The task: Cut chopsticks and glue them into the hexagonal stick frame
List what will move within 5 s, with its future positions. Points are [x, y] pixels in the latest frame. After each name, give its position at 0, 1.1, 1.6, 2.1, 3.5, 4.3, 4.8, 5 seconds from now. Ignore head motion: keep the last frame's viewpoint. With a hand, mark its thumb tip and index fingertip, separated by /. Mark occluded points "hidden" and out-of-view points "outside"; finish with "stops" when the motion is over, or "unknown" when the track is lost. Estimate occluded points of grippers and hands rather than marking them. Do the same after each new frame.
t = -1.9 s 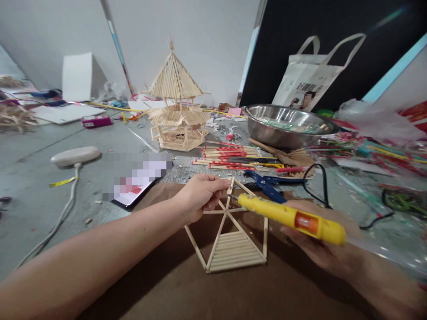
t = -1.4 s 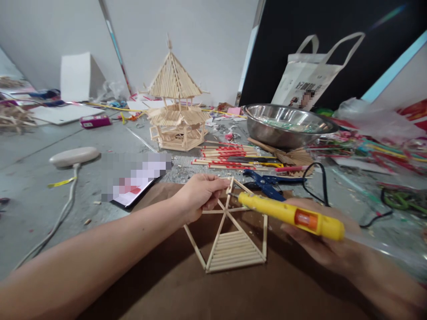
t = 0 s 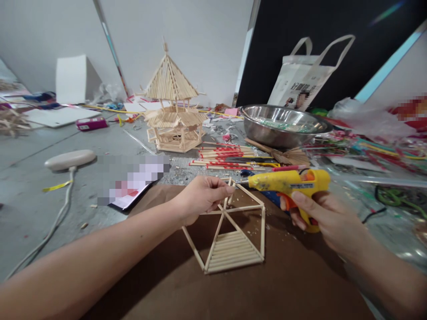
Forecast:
yellow hot glue gun: [292, 187] [296, 185] [334, 168] [322, 169] [320, 175] stops
short cut chopstick piece: [231, 189] [230, 187] [236, 208] [235, 212] [230, 230] stops
left hand: [239, 188]/[228, 197] [234, 185]/[228, 195] [237, 210]/[230, 216] [237, 214]/[231, 218] [234, 228]/[230, 228] [234, 228]/[227, 232] [234, 228]/[229, 232] [235, 229]/[231, 232]
right hand: [292, 195]/[286, 204] [294, 192]/[288, 202] [337, 161]/[335, 171] [320, 157]/[328, 169] [251, 217]/[248, 216] stops

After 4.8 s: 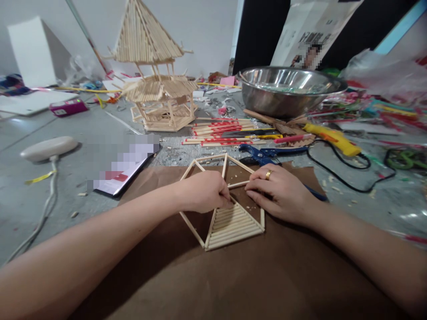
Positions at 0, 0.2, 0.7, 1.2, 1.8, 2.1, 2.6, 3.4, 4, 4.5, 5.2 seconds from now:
right hand: [251, 192]/[247, 192] [251, 192]/[247, 192] [251, 192]/[247, 192] [251, 192]/[247, 192] [251, 193]/[248, 192] [243, 205]/[244, 203] [241, 210]/[240, 206] stops

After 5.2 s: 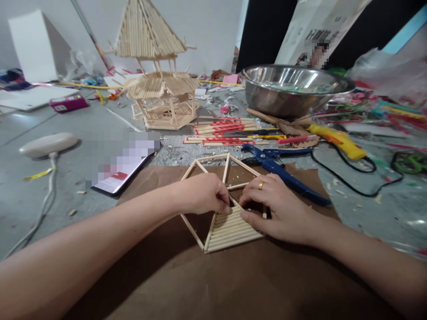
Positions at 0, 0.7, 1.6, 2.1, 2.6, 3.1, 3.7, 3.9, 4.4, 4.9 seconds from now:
left hand: [231, 211]/[227, 212] [232, 206]/[224, 211] [213, 207]/[208, 214] [216, 237]/[202, 229] [217, 238]/[202, 228] [216, 237]/[206, 227] [214, 209]/[210, 210] [213, 204]/[213, 208] [221, 154]/[215, 157] [211, 155]/[211, 150]
right hand: [243, 211]/[242, 208] [244, 212]/[242, 209] [241, 206]/[233, 207] [222, 211]/[222, 218] [220, 212]/[222, 217] [219, 212]/[224, 218] [251, 188]/[247, 189] [252, 196]/[246, 196] [266, 183]/[255, 181] [279, 166]/[272, 161]

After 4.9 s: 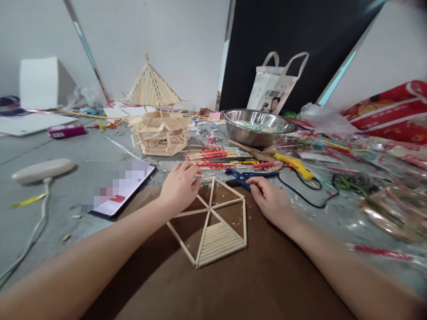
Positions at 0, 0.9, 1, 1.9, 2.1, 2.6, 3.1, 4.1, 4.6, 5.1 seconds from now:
red and clear chopstick wrapper: hidden hidden hidden [210, 166] [208, 166] [217, 179] [221, 177] [222, 185] [217, 174] [207, 163]
wooden chopstick: hidden hidden hidden hidden hidden hidden [234, 173] [241, 180] [238, 166] [243, 162]
wooden chopstick: hidden hidden hidden hidden hidden hidden [234, 174] [237, 179] [214, 175] [205, 164]
left hand: [201, 178]/[201, 174] [193, 174]/[190, 179] [194, 175]/[192, 178] [194, 176]/[192, 185] [194, 177]/[193, 183] [207, 180]/[210, 167] [207, 184]/[200, 190] [213, 189]/[204, 195] [204, 180]/[196, 186] [194, 171]/[192, 172]
right hand: [253, 186]/[248, 182] [283, 155]/[280, 155] [280, 163]/[278, 164] [235, 167]/[234, 167] [237, 167]/[236, 169] [236, 177]/[232, 176] [250, 167]/[245, 172] [236, 179]/[230, 182] [259, 159]/[249, 168] [260, 171]/[257, 173]

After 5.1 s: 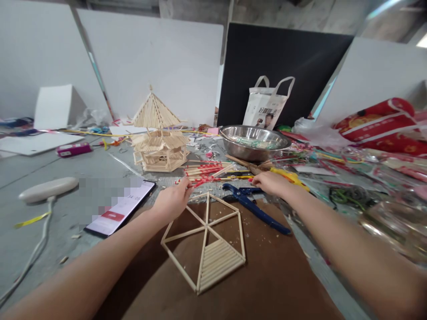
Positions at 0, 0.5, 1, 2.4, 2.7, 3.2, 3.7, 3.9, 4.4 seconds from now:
red and clear chopstick wrapper: [204, 180] [204, 181] [202, 180] [201, 165] [202, 169] [214, 185] [210, 186] [205, 182] [194, 174]
wooden chopstick: [239, 177] [238, 177] [243, 207] [230, 177] [231, 183] [233, 189] [236, 196] stops
wooden chopstick: [202, 180] [202, 182] [201, 180] [199, 166] [201, 170] [223, 180] [225, 180] [237, 174] [262, 162]
left hand: [191, 188]/[189, 188] [192, 190]/[189, 189] [191, 192]/[186, 194] [190, 176]/[188, 178] [191, 179]/[189, 185] [203, 190]/[194, 201] [199, 190]/[193, 199] [193, 186]/[187, 192] [181, 179]/[176, 183]
right hand: [257, 186]/[254, 188] [252, 181]/[252, 182] [252, 212]/[250, 209] [238, 179]/[234, 171] [236, 183]/[231, 179] [236, 175]/[235, 182] [251, 171]/[249, 176] [265, 168]/[263, 170] [289, 168]/[289, 166]

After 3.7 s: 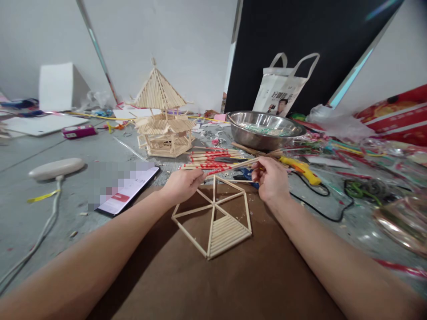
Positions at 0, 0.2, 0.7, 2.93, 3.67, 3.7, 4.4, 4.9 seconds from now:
blue pipe cutter: [246, 176] [246, 176] [246, 176] [246, 176] [246, 176] [246, 176] [258, 176] [314, 146]
red and clear chopstick wrapper: [217, 171] [211, 167] [200, 159] stops
wooden chopstick: [232, 166] [245, 161] [273, 149] [261, 72] [221, 182] [221, 182] [231, 179] [213, 174]
left hand: [204, 176]/[198, 184] [198, 171]/[192, 177] [186, 164]/[181, 169] unknown
right hand: [261, 158]/[259, 163] [277, 155]/[275, 157] [304, 156]/[305, 154] [307, 81]/[304, 80] [260, 175]/[255, 174] [262, 175]/[257, 174] [264, 185]/[267, 183] [305, 156]/[312, 162]

